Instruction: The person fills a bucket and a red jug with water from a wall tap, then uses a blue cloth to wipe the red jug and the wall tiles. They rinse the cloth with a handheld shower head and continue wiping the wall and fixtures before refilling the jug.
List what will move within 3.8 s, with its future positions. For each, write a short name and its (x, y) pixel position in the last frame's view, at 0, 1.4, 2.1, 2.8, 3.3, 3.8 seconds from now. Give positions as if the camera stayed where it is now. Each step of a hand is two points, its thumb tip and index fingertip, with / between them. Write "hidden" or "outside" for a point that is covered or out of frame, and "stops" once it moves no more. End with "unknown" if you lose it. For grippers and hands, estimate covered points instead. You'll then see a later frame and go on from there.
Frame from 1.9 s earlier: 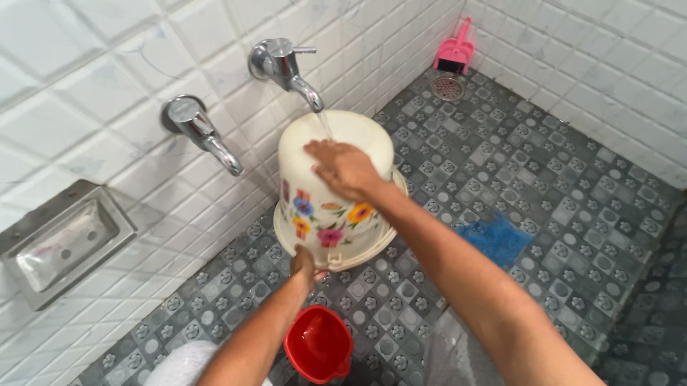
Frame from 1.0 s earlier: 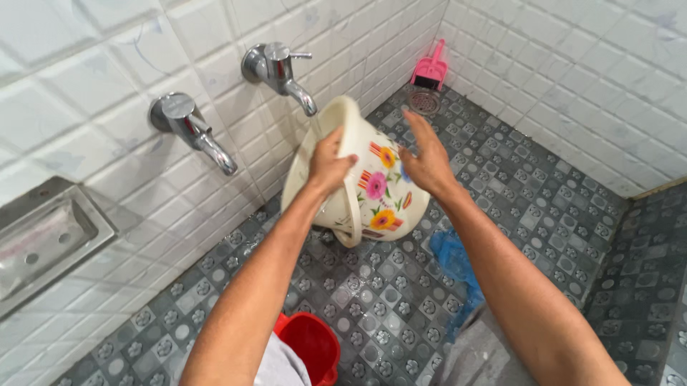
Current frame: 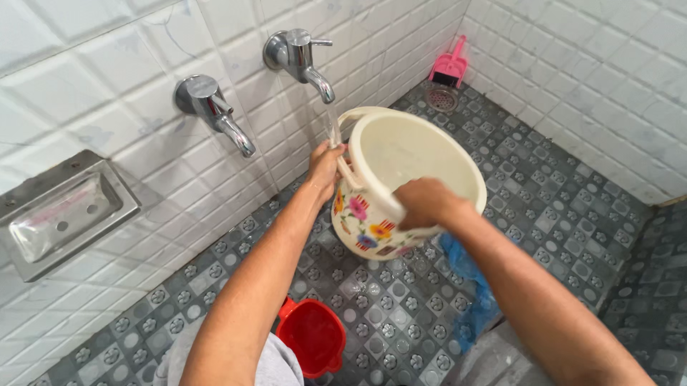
cream floral bucket: (405, 182) (337, 244) (337, 223) (351, 219) (343, 210) (352, 212)
left hand: (339, 148)/(341, 144) (267, 170)/(260, 178) (309, 194)/(304, 171) (310, 199)/(292, 167) (286, 180)/(291, 164) (289, 173)/(298, 158)
right hand: (402, 229)/(400, 211) (344, 150)/(339, 144) (390, 191)/(389, 184) (401, 188)/(403, 180) (317, 262)/(308, 257) (304, 242)/(301, 227)

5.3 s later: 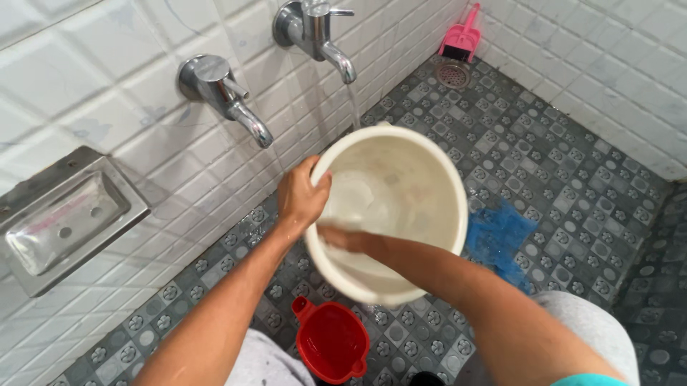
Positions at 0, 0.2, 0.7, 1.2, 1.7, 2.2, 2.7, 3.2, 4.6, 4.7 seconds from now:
cream floral bucket: (386, 213) (372, 229) (333, 189) (354, 212) (416, 182) (438, 147) (429, 145) (394, 141) stops
red plastic jug: (333, 341) (333, 341) (333, 341) (333, 341) (333, 341) (333, 341) (333, 341) (330, 349) (390, 242) (410, 238)
left hand: (330, 174)/(326, 164) (322, 176)/(321, 164) (265, 167)/(261, 167) (250, 161)/(251, 165) (281, 192)/(279, 191) (289, 214)/(285, 205) (311, 294)/(301, 275) (310, 318)/(307, 312) (372, 249)/(353, 244) (383, 246)/(365, 248)
right hand: (321, 236)/(323, 238) (363, 223)/(371, 215) (347, 259)/(351, 253) (399, 173)/(405, 167) (493, 148)/(479, 156) (526, 137)/(497, 139) (449, 158)/(464, 154) (419, 205)/(426, 189) (500, 143)/(507, 130) (499, 199)/(521, 176)

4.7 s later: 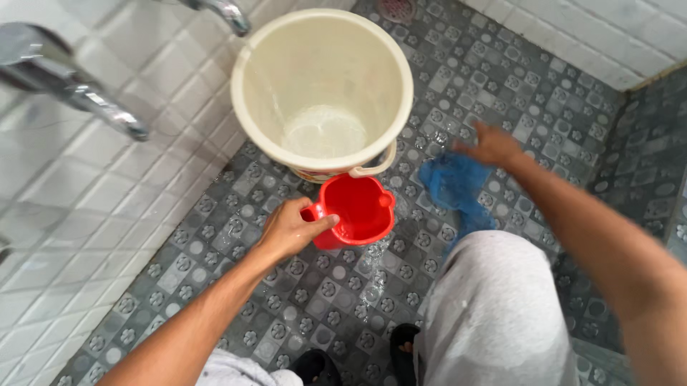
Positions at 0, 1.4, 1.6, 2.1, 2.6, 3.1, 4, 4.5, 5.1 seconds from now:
red plastic jug: (354, 211) (223, 266) (219, 269) (176, 270) (183, 310) (148, 291) (153, 345) (98, 308) (138, 250)
blue mesh cloth: (457, 191) (351, 249) (364, 250) (331, 256) (360, 260) (351, 262) (347, 270) (319, 266) (305, 246)
left hand: (333, 221)/(315, 225) (274, 205)/(250, 221) (267, 209)/(246, 227) (243, 201)/(222, 223) (260, 205)/(240, 223) (240, 199)/(219, 220) (255, 205)/(233, 226) (210, 192)/(203, 221) (191, 206)/(212, 210)
right hand: (450, 145)/(470, 116) (277, 215)/(253, 215) (290, 222)/(291, 218) (260, 225)/(246, 217) (265, 221)/(256, 215) (270, 209)/(268, 195) (263, 217)/(249, 206) (258, 210)/(248, 197) (255, 141)/(253, 119)

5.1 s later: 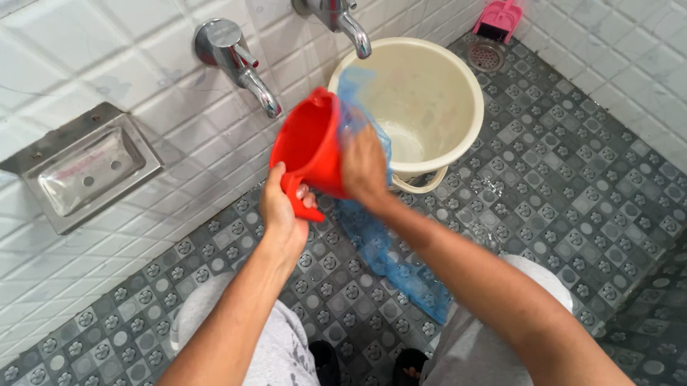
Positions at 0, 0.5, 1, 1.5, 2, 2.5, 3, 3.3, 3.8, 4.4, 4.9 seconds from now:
red plastic jug: (316, 148) (300, 126) (333, 164) (354, 153) (334, 152) (312, 185) (311, 188) (310, 202) (312, 208) (326, 199) (285, 170)
blue mesh cloth: (369, 225) (331, 182) (379, 240) (383, 239) (373, 221) (373, 233) (376, 228) (375, 234) (379, 233) (372, 233) (342, 186)
left hand: (283, 168)/(296, 177) (256, 148)/(271, 150) (268, 150)/(277, 169) (292, 150)/(291, 134) (273, 127)/(279, 157) (291, 145)/(286, 169) (299, 167)/(276, 186) (300, 170)/(277, 185) (289, 163)/(269, 182) (288, 151)/(285, 174) (230, 153)/(237, 179)
right hand: (350, 130)/(352, 113) (308, 194)/(315, 150) (380, 132)/(349, 140) (386, 125)/(368, 129) (395, 138)/(369, 126) (344, 198)/(342, 149) (375, 178)/(357, 161) (367, 193)/(353, 176) (362, 195)/(352, 176) (345, 167)/(340, 139) (330, 208)/(341, 165)

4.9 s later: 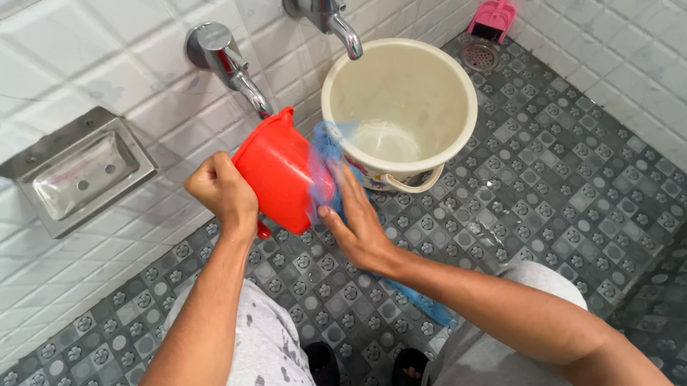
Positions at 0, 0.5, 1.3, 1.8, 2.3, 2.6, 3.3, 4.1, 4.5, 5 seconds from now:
red plastic jug: (282, 172) (290, 170) (306, 169) (325, 180) (325, 182) (331, 179) (323, 155) (320, 132) (322, 132) (337, 141)
blue mesh cloth: (338, 188) (352, 188) (360, 191) (366, 267) (360, 243) (376, 238) (366, 231) (359, 224) (360, 221) (363, 218)
left hand: (227, 155)/(234, 181) (255, 145)/(271, 153) (271, 156)/(290, 164) (302, 165)/(316, 178) (293, 143)/(314, 161) (338, 197)/(336, 189) (309, 148)/(337, 153) (310, 134)/(328, 151) (307, 140)/(324, 161) (322, 137)/(336, 132)
right hand: (327, 210)/(337, 167) (329, 201)/(335, 153) (306, 236)/(300, 205) (302, 264)/(313, 249) (317, 192)/(326, 182) (385, 121)/(368, 151) (328, 166)/(336, 127) (346, 149)/(347, 109) (340, 167)/(348, 124) (379, 143)/(380, 115)

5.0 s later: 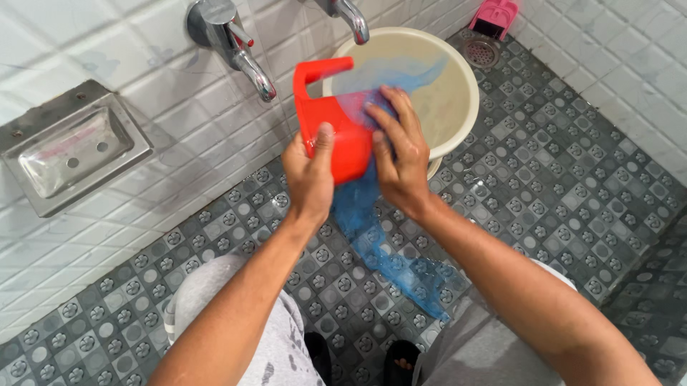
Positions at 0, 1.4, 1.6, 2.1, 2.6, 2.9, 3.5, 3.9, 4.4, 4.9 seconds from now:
cream floral bucket: (410, 98) (410, 98) (410, 98) (410, 98) (410, 98) (410, 98) (410, 98) (410, 98) (410, 98) (451, 109)
red plastic jug: (337, 131) (363, 124) (355, 154) (350, 141) (349, 128) (355, 122) (356, 123) (356, 192) (299, 169) (341, 111)
blue mesh cloth: (363, 209) (376, 221) (380, 225) (378, 220) (378, 211) (386, 255) (377, 215) (397, 247) (386, 258) (386, 258)
left hand: (322, 126)/(336, 122) (334, 148)/(301, 111) (324, 151)/(324, 151) (315, 155)/(302, 120) (314, 148)/(295, 109) (314, 142)/(297, 108) (311, 159)/(320, 112) (313, 191)/(338, 157) (264, 142)/(264, 132) (305, 113)/(303, 118)
right hand: (379, 132)/(380, 105) (471, 79)/(446, 110) (448, 82)/(435, 117) (399, 112)/(408, 107) (398, 121)/(417, 106) (335, 204)/(329, 172) (421, 115)/(424, 81) (379, 142)/(358, 129) (381, 178)/(380, 161) (410, 158)/(426, 159)

